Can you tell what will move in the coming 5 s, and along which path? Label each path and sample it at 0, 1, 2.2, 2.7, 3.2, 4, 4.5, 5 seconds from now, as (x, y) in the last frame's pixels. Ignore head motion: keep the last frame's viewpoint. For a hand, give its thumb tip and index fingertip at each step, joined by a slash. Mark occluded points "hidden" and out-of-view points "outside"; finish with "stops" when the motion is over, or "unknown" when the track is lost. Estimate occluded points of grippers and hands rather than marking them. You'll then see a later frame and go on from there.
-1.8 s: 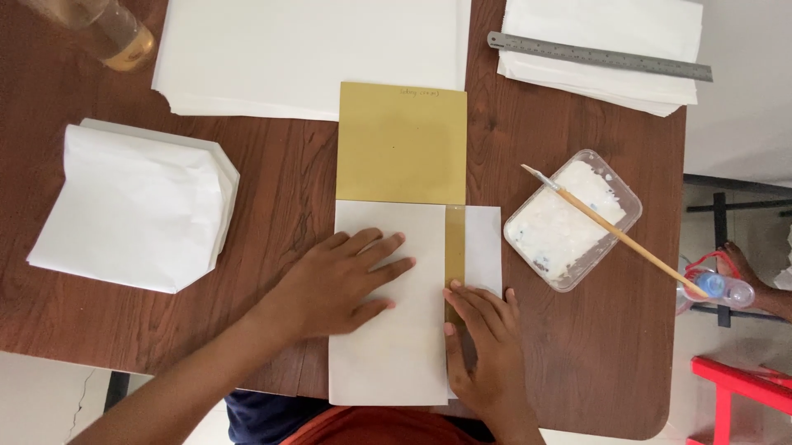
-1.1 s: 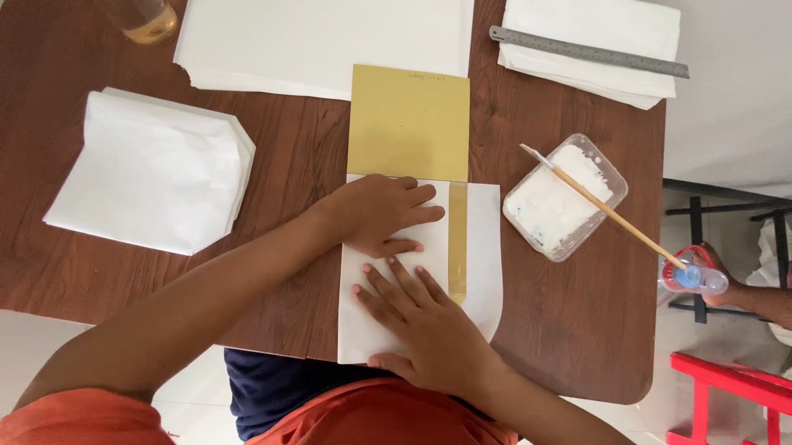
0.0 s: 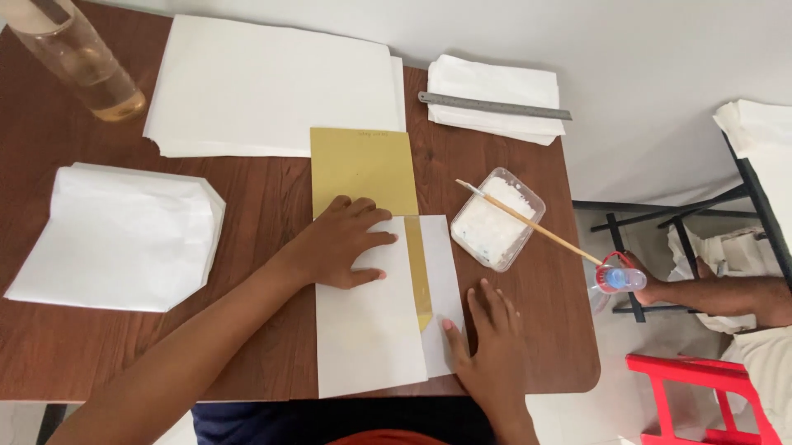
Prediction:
folded white paper sheet: (384, 303) (374, 288) (369, 297) stops
left hand: (383, 273)/(391, 241) (387, 248)/(395, 231) (393, 248)/(389, 222) (400, 261)/(398, 218) (401, 261)/(394, 219) (382, 240)/(400, 214) (380, 238)/(394, 219) (368, 238)/(380, 221)
right hand: (448, 323)/(466, 292) (419, 311)/(410, 300) (422, 301)/(400, 271) (417, 389)/(402, 344) (442, 376)/(421, 356) (393, 327)/(391, 272) (402, 431)/(391, 367) (388, 321)/(429, 305)

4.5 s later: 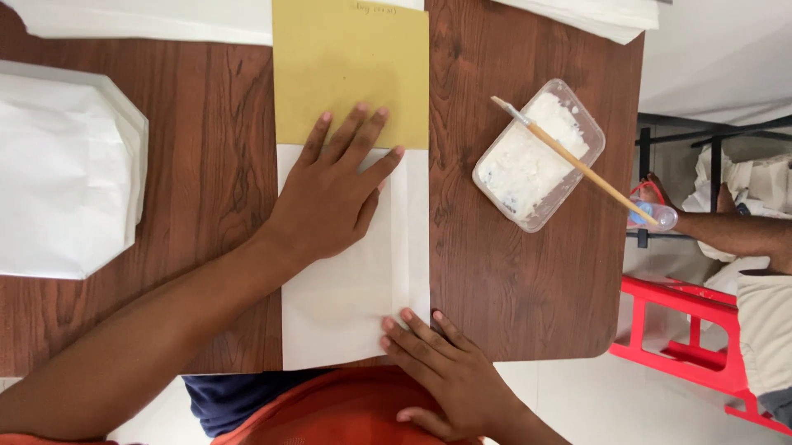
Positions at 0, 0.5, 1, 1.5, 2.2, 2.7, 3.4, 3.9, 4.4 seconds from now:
left hand: (375, 181)/(395, 154) (359, 180)/(376, 158) (352, 161)/(379, 156) (371, 188)/(382, 158) (372, 191)/(395, 158) (371, 184)/(394, 160) (368, 182)/(392, 164) stops
right hand: (392, 411)/(383, 341) (381, 287)/(433, 266) (446, 264)/(457, 287) (430, 280)/(437, 283) (429, 271)/(408, 264) (396, 270)/(396, 208) (376, 402)/(348, 346) (331, 436)/(279, 374) (404, 265)/(400, 210)

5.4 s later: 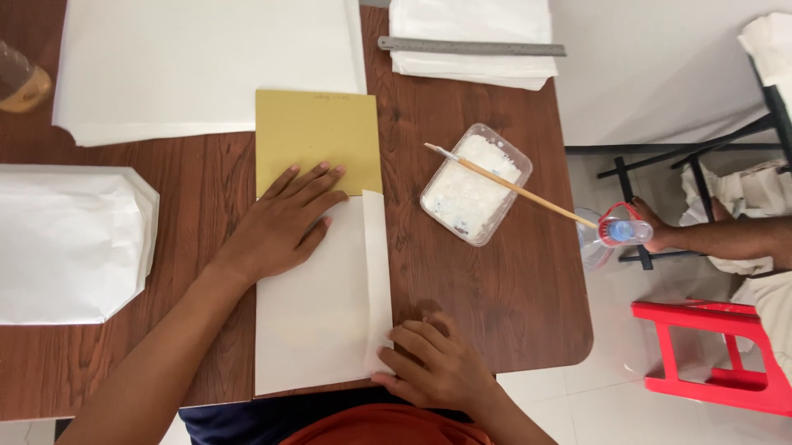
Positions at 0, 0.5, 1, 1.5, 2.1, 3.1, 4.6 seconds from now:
wooden-handled glue brush: (510, 185) (510, 185) (511, 186) (629, 133) (580, 206) (603, 194) (495, 287)
left hand: (327, 217)/(345, 197) (317, 226)/(334, 207) (339, 247)/(340, 212) (337, 247)/(392, 221) (352, 246)/(402, 224) (346, 249)/(402, 225) (376, 258)/(392, 222)
right hand: (373, 372)/(387, 355) (406, 357)/(405, 338) (565, 195)/(529, 206) (653, 127)/(633, 139) (575, 198)/(564, 197) (601, 183)/(583, 189) (503, 299)/(503, 298)

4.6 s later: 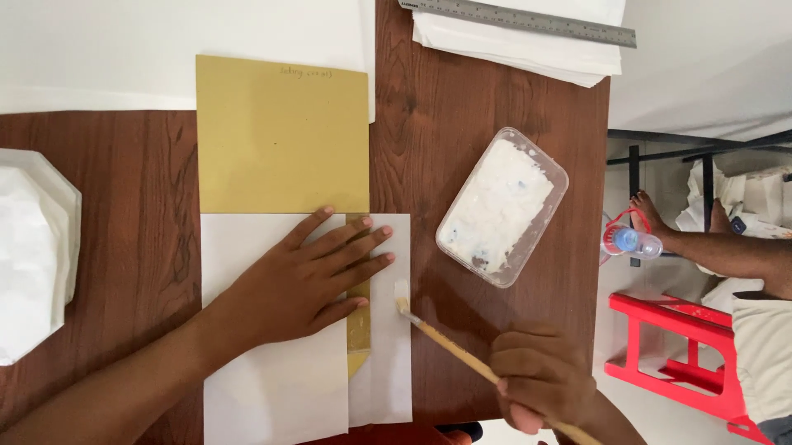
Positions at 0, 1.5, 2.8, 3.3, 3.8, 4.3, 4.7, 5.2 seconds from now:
wooden-handled glue brush: (514, 388) (570, 364) (527, 370) (578, 301) (526, 365) (531, 370) (526, 344) (542, 346)
right hand: (525, 418)/(517, 387) (559, 368)/(537, 362) (524, 372)/(506, 357) (560, 295)/(534, 291) (509, 357)/(493, 343) (521, 373)/(500, 355) (510, 345)/(496, 326) (549, 358)/(529, 336)

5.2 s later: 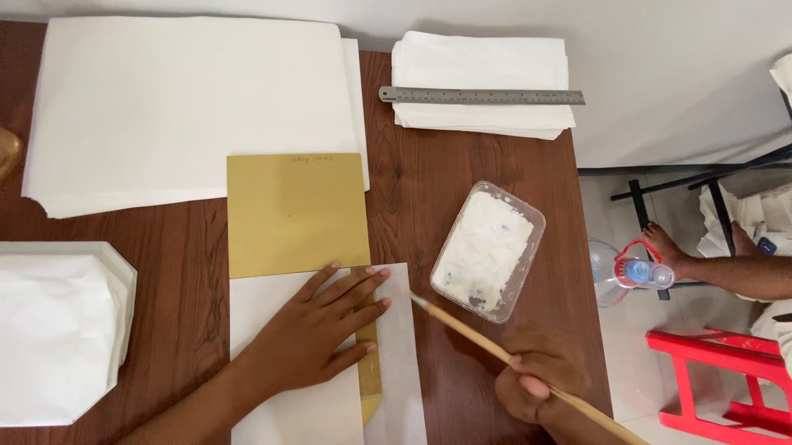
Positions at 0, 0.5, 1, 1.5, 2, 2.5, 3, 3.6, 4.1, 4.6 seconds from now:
wooden-handled glue brush: (530, 372) (539, 374) (557, 381) (624, 322) (615, 304) (610, 274) (614, 276) (642, 317) (544, 437) outside
left hand: (376, 345)/(387, 304) (375, 343)/(386, 305) (375, 344)/(385, 305) (371, 338)/(384, 303) (365, 332)/(376, 298) (361, 329)/(373, 298) (361, 330)/(372, 299) (370, 340)/(381, 299) (380, 356)/(385, 297) (381, 366)/(384, 298)
right hand: (533, 382)/(519, 365) (553, 384)/(548, 379) (542, 377)/(523, 368) (611, 304)/(592, 301) (605, 285)/(585, 287) (603, 264)/(594, 258) (606, 262)/(593, 261) (647, 315)/(606, 299) outside outside

